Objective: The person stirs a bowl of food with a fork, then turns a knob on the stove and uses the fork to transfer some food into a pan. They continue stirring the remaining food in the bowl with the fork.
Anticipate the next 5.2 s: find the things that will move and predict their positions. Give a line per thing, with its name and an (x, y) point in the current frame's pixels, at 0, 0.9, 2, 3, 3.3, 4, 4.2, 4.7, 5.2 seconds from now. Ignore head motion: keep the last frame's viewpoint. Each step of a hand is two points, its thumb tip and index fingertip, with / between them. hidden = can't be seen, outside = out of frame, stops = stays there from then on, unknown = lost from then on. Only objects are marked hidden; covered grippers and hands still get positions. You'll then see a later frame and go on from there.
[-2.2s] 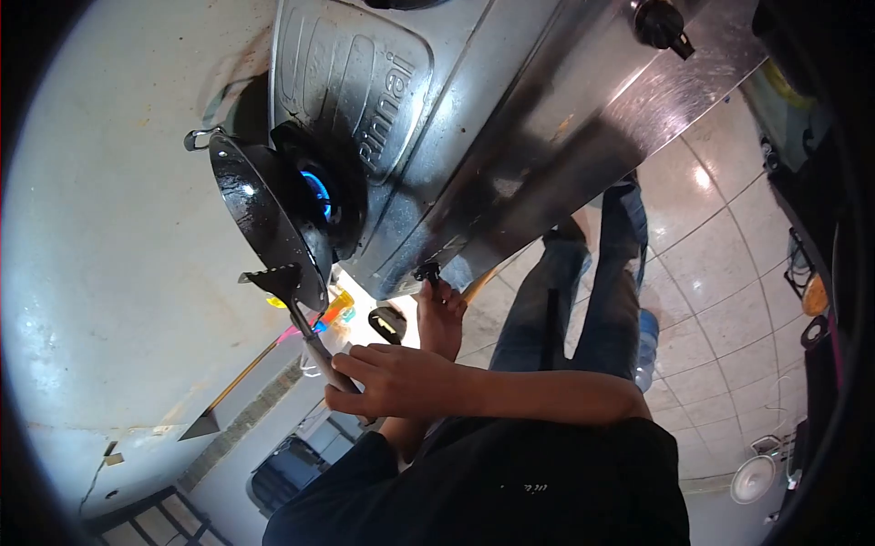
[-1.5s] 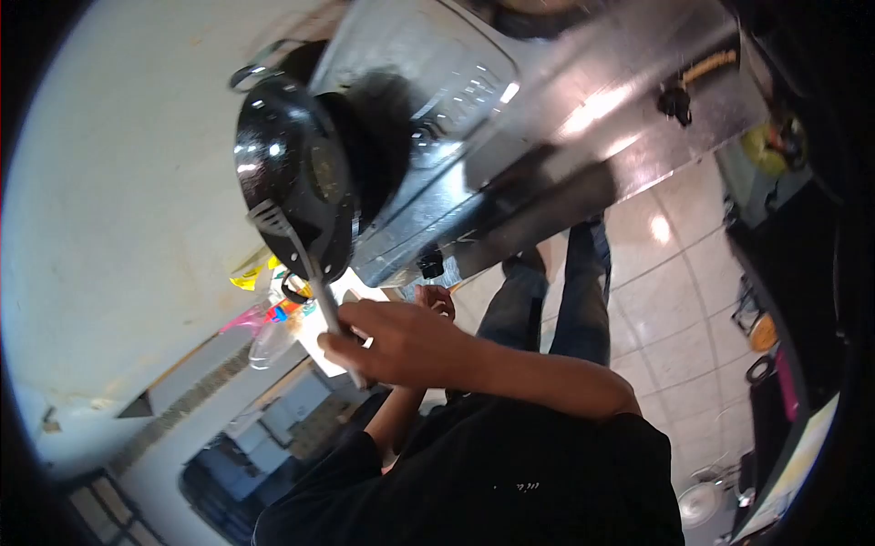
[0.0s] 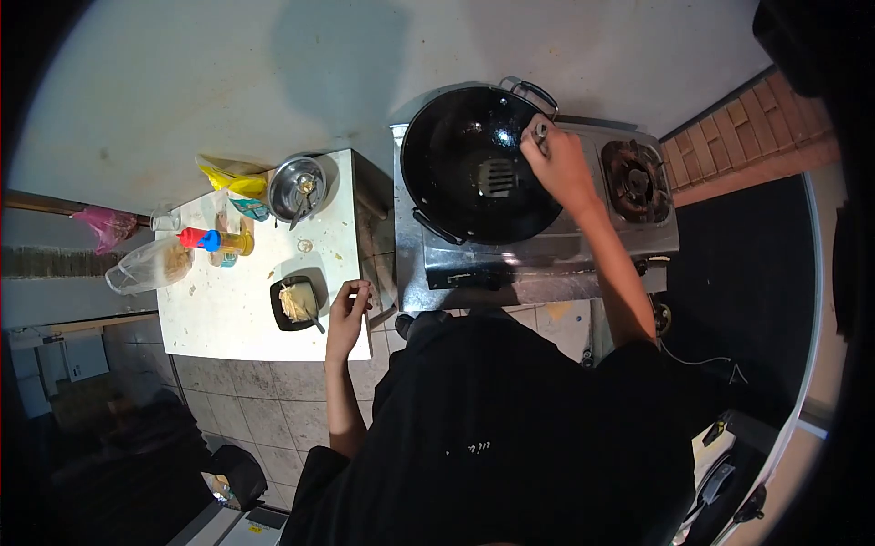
slotted metal spatula: (514, 164) (446, 186) (526, 184) (536, 167) (518, 173) (528, 154) (524, 155) (514, 143) (443, 123)
left hand: (367, 287)/(370, 285) (360, 290)/(365, 289) (374, 283)/(379, 281) (377, 283)/(381, 280) (377, 284)/(383, 282) (374, 287)/(379, 284) (374, 288)/(380, 285) (373, 288)/(378, 285) (342, 304)/(348, 301)
right hand: (525, 137)/(535, 139) (460, 212)/(462, 199) (556, 145)/(564, 152) (556, 137)/(565, 144) (532, 138)/(541, 143) (540, 124)/(547, 126) (538, 130)/(545, 131) (530, 160)/(534, 152) (488, 122)/(489, 133)

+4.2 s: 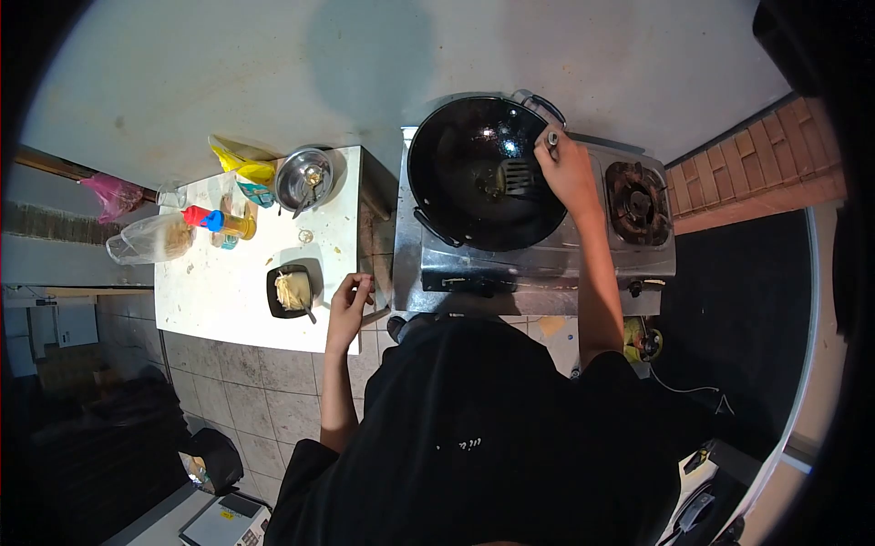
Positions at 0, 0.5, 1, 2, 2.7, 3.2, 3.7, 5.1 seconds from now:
slotted metal spatula: (528, 165) (519, 152) (470, 124) (316, 188) stops
left hand: (369, 281)/(375, 280) (368, 281)/(373, 279) (337, 294)/(342, 292) (254, 336)/(261, 334) (296, 331)/(301, 329) (374, 371)/(376, 364) (309, 362)/(314, 358) (280, 294)/(288, 293)
right hand: (543, 142)/(549, 143) (532, 169)/(536, 162) (492, 127)/(493, 138) (322, 192)/(329, 190) unknown

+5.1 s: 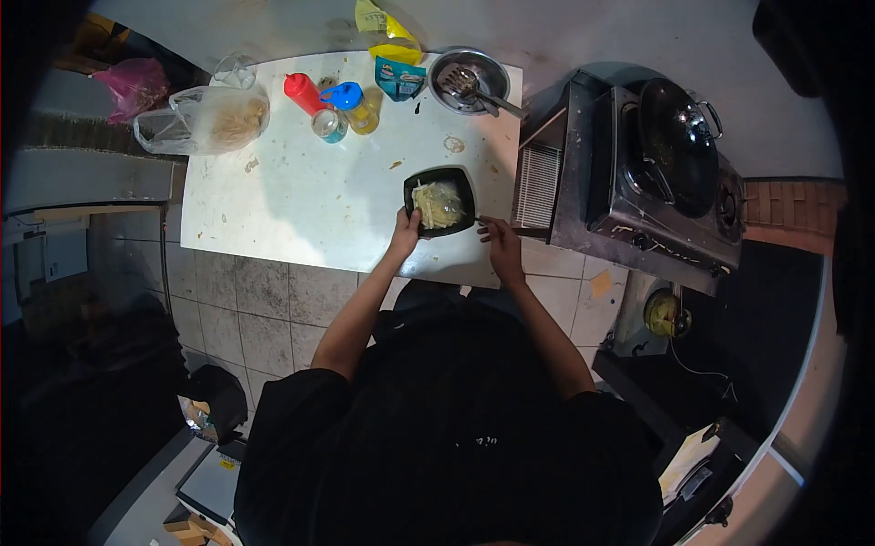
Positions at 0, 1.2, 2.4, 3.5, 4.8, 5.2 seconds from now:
metal fork: (474, 220) (455, 241) (456, 235) (460, 227) (473, 217) (469, 224)
left hand: (418, 206)/(418, 207) (409, 209)/(421, 211) (414, 213)/(407, 203) (410, 231)/(414, 215) (393, 224)/(396, 211) (411, 229)/(413, 221)
right hand: (492, 224)/(483, 217) (465, 254)/(461, 243) (463, 245)/(462, 237) (479, 227)/(472, 230) (501, 215)/(490, 216) (498, 220)/(486, 225)

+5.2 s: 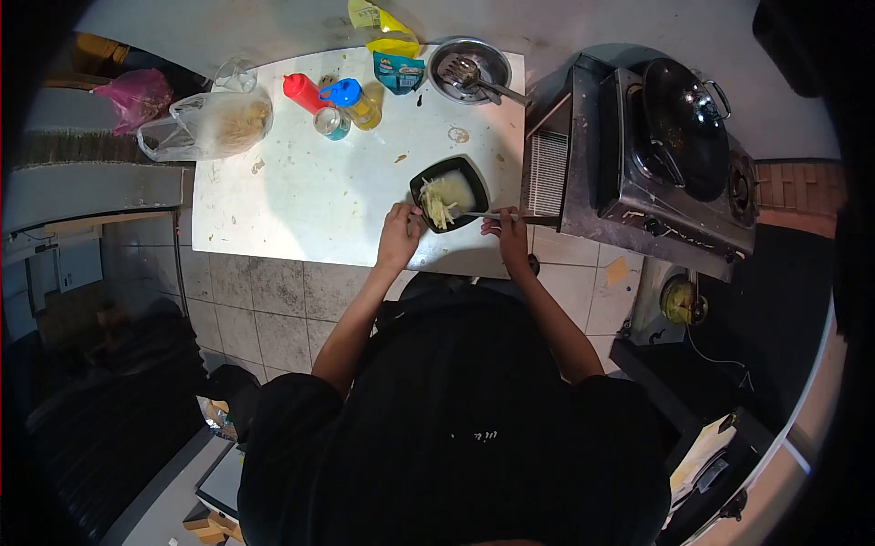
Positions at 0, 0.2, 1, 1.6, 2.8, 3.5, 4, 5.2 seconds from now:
square black bowl of potato strips: (450, 194) (450, 194) (450, 194) (450, 194) (450, 194) (450, 194) (450, 194) (453, 173)
metal fork: (476, 214) (471, 219) (467, 224) (472, 218) (469, 219) (477, 214) (481, 209) (506, 192)
left hand: (417, 222)/(419, 214) (421, 229)/(426, 217) (423, 235)/(426, 219) (405, 233)/(409, 224) (410, 230)/(413, 222) (408, 231)/(413, 222) (409, 228)/(412, 220) (430, 202)/(412, 169)
right hand: (505, 209)/(494, 214) (499, 217)/(489, 222) (488, 226)/(483, 229) (497, 214)/(487, 219) (493, 217)/(487, 222) (509, 208)/(496, 214) (515, 206)/(505, 211) (532, 218)/(524, 203)

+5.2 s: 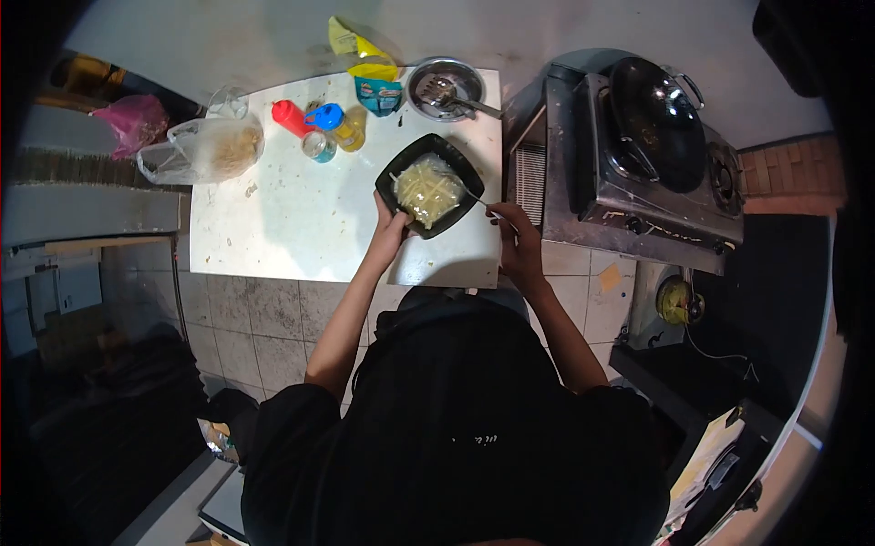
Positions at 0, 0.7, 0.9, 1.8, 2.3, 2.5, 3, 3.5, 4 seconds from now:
square black bowl of potato strips: (429, 186) (517, 243) (527, 275) (524, 281) (519, 290) (516, 289) (515, 291) (559, 324) (629, 407)
metal fork: (476, 198) (562, 291) (548, 319) (507, 325) (504, 331) (502, 331) (502, 335) (543, 365) (626, 479)
left hand: (408, 214)/(391, 185) (483, 237)/(485, 205) (495, 268)/(504, 239) (514, 269)/(507, 256) (509, 280)/(501, 264) (506, 280)/(496, 263) (504, 280)/(498, 264) (552, 311)/(556, 283) (636, 398)/(622, 403)
right hand: (503, 221)/(494, 207) (586, 304)/(585, 285) (592, 380)/(611, 345) (637, 238)/(645, 233) (638, 241)/(645, 239) (637, 240)/(647, 235) (639, 228)/(642, 230) (579, 395)/(583, 385) (603, 494)/(625, 480)

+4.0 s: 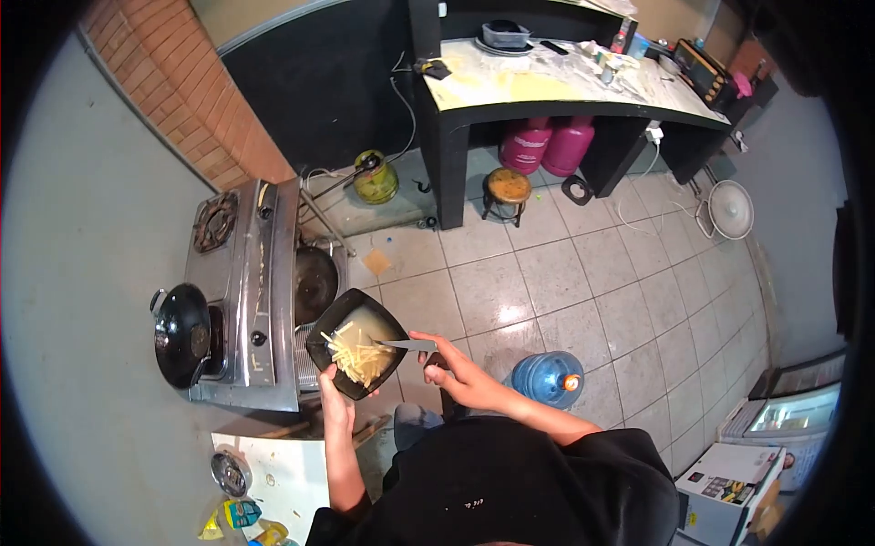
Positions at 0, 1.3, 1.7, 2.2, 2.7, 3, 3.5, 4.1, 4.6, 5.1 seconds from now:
square black bowl of potato strips: (357, 344) (309, 240) (310, 250) (297, 256) (288, 262) (279, 262) (273, 262) (321, 239) (401, 197) (497, 128)
metal fork: (405, 344) (301, 197) (299, 199) (290, 190) (284, 197) (300, 210) (301, 221) (362, 194) (456, 211) (541, 141)
left hand: (326, 363)/(353, 356) (273, 256)/(275, 246) (277, 269)/(276, 263) (269, 280)/(258, 278) (264, 289)/(251, 289) (258, 289)/(244, 289) (249, 289)/(239, 291) (279, 252)/(294, 246) (359, 195)/(369, 191) (467, 121)/(467, 127)
right hand: (428, 371)/(414, 336) (340, 181)/(325, 182) (330, 177)/(319, 182) (316, 168)/(310, 176) (307, 174)/(303, 181) (313, 179)/(312, 190) (312, 195)/(310, 207) (367, 215)/(366, 183) (526, 215)/(525, 205) (617, 127)/(615, 125)

